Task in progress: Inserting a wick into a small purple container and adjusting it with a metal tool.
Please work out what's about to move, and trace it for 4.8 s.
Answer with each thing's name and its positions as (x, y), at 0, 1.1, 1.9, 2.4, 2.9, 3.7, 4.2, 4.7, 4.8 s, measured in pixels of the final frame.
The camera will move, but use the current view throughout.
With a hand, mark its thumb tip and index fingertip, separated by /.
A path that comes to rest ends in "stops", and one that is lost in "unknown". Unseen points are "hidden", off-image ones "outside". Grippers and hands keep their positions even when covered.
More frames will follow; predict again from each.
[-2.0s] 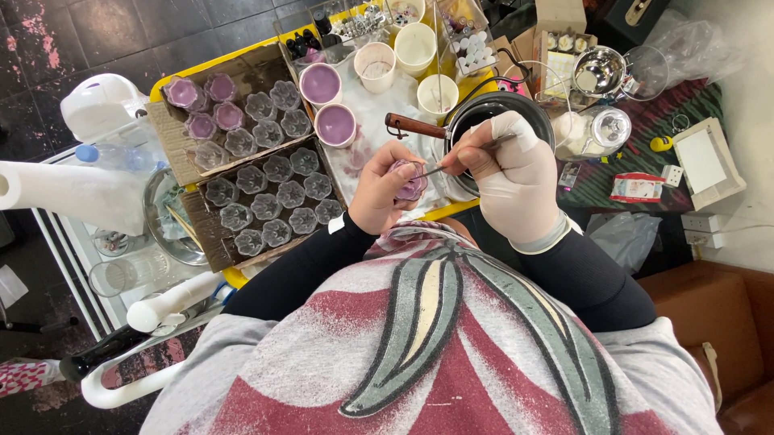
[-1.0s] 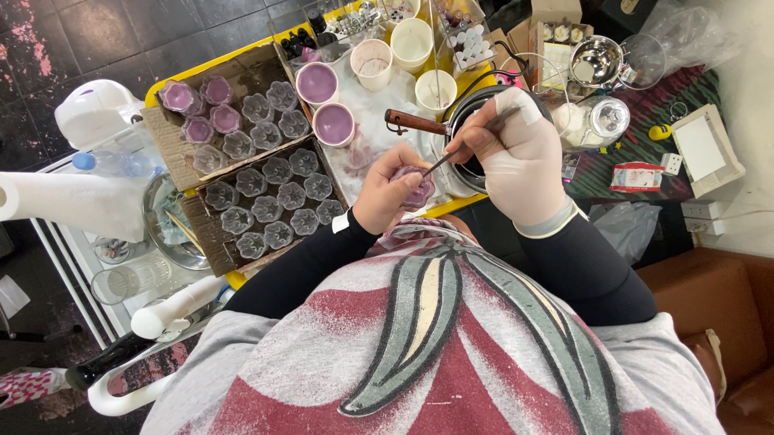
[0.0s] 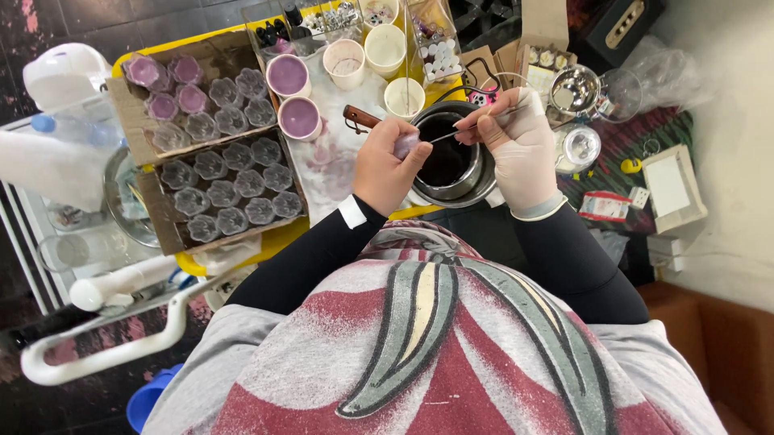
small purple flower-shaped plastic cup: (405, 145) (402, 148) (401, 149) (406, 153) (406, 166) (372, 144) stops
thin metal spoon: (453, 134) (458, 133) (456, 159) (444, 192) (442, 184) (428, 131) (428, 137) (441, 134) (444, 138)
left hand: (429, 144)/(410, 133) (430, 146)/(400, 137) (376, 119)/(409, 133) (374, 130)/(401, 132) (379, 137)/(404, 145) (379, 116)/(375, 138) (384, 120)/(372, 136) (351, 117)/(376, 128) (349, 114)/(379, 128)
right hand: (483, 116)/(493, 110) (482, 117)/(493, 113) (497, 178)/(526, 188) (446, 221)/(471, 235) (444, 197)/(469, 204) (448, 129)/(460, 128) (443, 136)/(455, 135) (477, 135)/(497, 128) (481, 143)/(502, 136)

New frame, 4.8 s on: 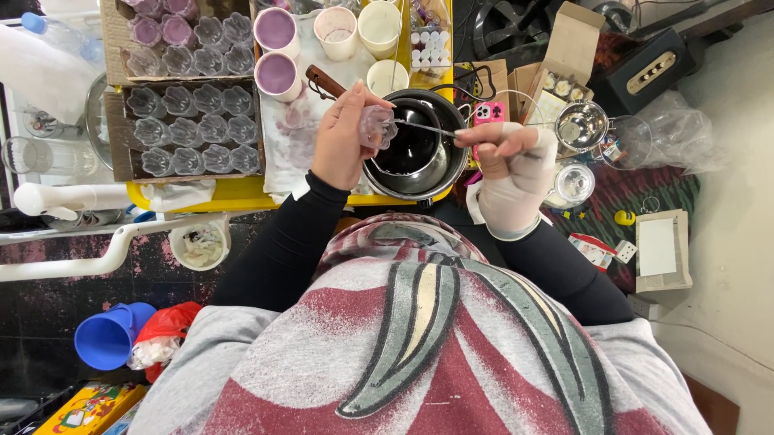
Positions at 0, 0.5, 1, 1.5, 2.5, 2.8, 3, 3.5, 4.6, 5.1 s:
small purple flower-shaped plastic cup: (377, 127) (391, 141) (379, 142) (384, 143) (384, 144) (387, 144) (386, 143) (394, 145) (405, 154) (406, 155)
thin metal spoon: (447, 133) (439, 162) (399, 176) (418, 155) (418, 175) (421, 176) (413, 186) (426, 184) (445, 179) (450, 173)
left hand: (356, 86)/(384, 108) (366, 105)/(394, 111) (359, 94)/(372, 117) (366, 95)/(380, 120) (365, 96)/(381, 117) (372, 97)/(391, 124) (370, 97)/(384, 119) (376, 100)/(394, 123) (388, 105)/(402, 129) (396, 105)/(406, 130)
right hand: (483, 146)/(506, 144) (455, 184)/(481, 197) (400, 210)/(412, 224) (440, 157)/(454, 177) (415, 205)/(442, 212) (418, 206)/(449, 213) (413, 215)/(435, 221) (425, 199)/(447, 212) (449, 194)/(475, 217) (463, 184)/(483, 204)

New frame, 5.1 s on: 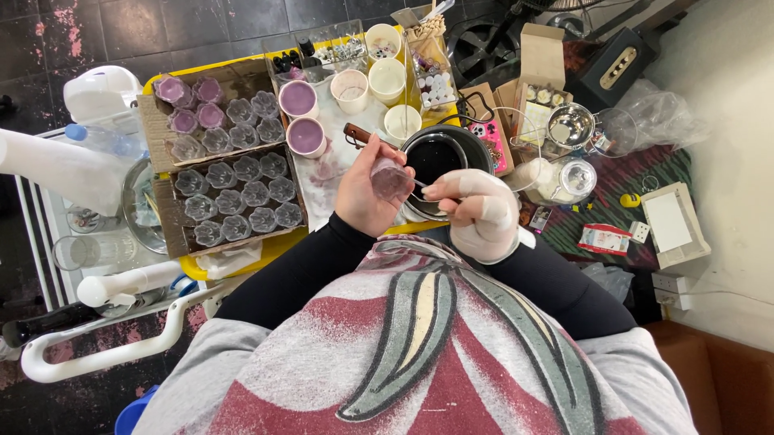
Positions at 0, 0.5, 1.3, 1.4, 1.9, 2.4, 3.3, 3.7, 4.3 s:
small purple flower-shaped plastic cup: (388, 179) (389, 177) (422, 159) (423, 159) (388, 143) (355, 177) (348, 187) stops
thin metal spoon: (424, 186) (423, 190) (455, 148) (458, 146) (467, 174) (465, 170) (468, 162) stops
left hand: (371, 137)/(383, 157) (367, 136)/(384, 154) (416, 114)/(424, 137) (418, 112)/(427, 132) (362, 101)/(382, 120) (330, 140)/(347, 156) (324, 154)/(339, 167) stops
right hand: (439, 194)/(459, 208) (433, 195)/(459, 207) (476, 133)/(496, 131) (482, 128)/(500, 126) (494, 168)/(510, 167) (473, 155)/(481, 154) (499, 144)/(510, 141) (502, 152)/(509, 152) (502, 145)/(512, 143)

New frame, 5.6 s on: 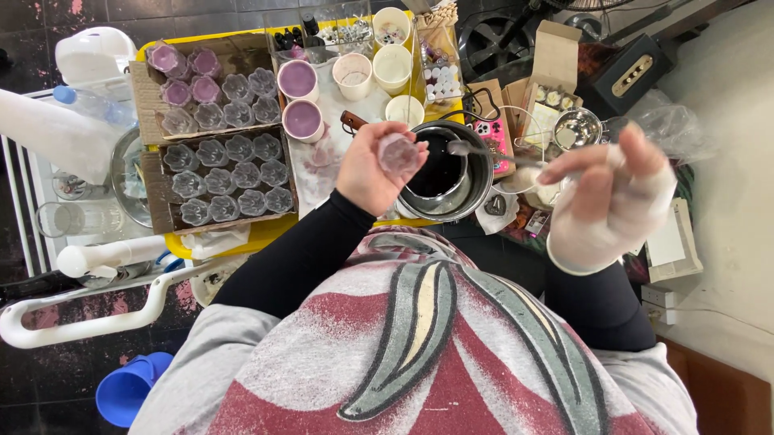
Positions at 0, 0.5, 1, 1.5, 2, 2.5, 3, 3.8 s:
small purple flower-shaped plastic cup: (397, 153) (415, 162) (413, 172) (415, 161) (416, 158) (419, 162) (416, 161) (416, 155)
thin metal spoon: (508, 158) (440, 191) (444, 162) (461, 152) (440, 204) (444, 186) stops
left hand: (383, 125)/(399, 130) (404, 125)/(418, 137) (401, 128)/(414, 148) (406, 118)/(419, 140) (401, 111)/(417, 133) (404, 114)/(420, 137) (397, 114)/(414, 134) (400, 109)/(415, 129)
right hand: (595, 171)/(634, 141) (450, 222)/(450, 222) (496, 150)/(488, 145) (545, 120)/(528, 116) (451, 268)/(455, 247) (450, 227)/(459, 217) (475, 229)/(475, 209) (453, 225)/(464, 213)

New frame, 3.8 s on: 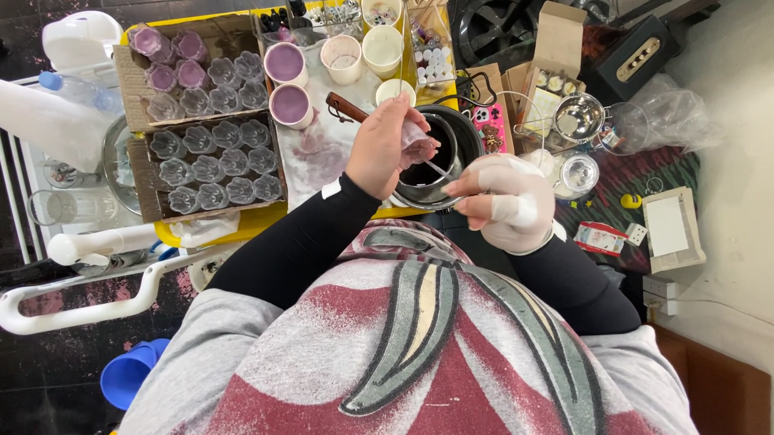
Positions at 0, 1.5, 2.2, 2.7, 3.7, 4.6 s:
right hand: (454, 216)/(465, 204) (447, 209)/(457, 198) (486, 222)/(480, 201) (478, 228)/(481, 208) (449, 237)/(456, 216) (472, 209)/(471, 193)

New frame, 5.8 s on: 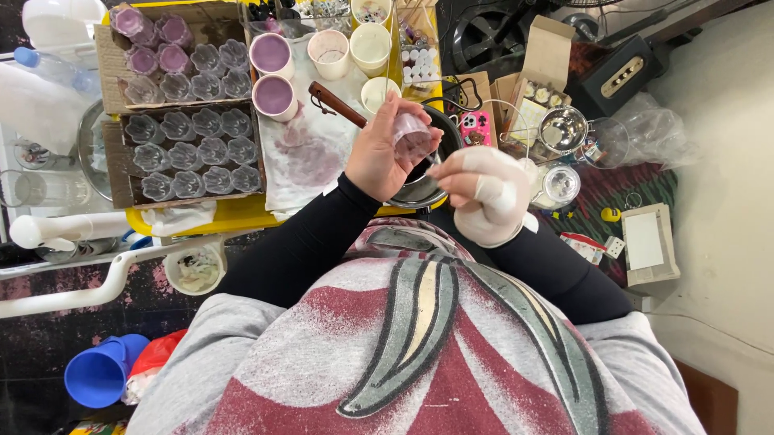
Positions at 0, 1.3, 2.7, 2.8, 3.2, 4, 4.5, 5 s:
thin metal spoon: (437, 170) (435, 172) (446, 173) (449, 165) (445, 165) (456, 177) (496, 164) (500, 148)
right hand: (437, 185)/(449, 183) (436, 203)/(450, 191) (470, 212)/(467, 194) (468, 198)/(471, 187) (465, 196)/(468, 181) (488, 211)/(484, 199) (516, 166)/(508, 168) (544, 136)/(533, 132)

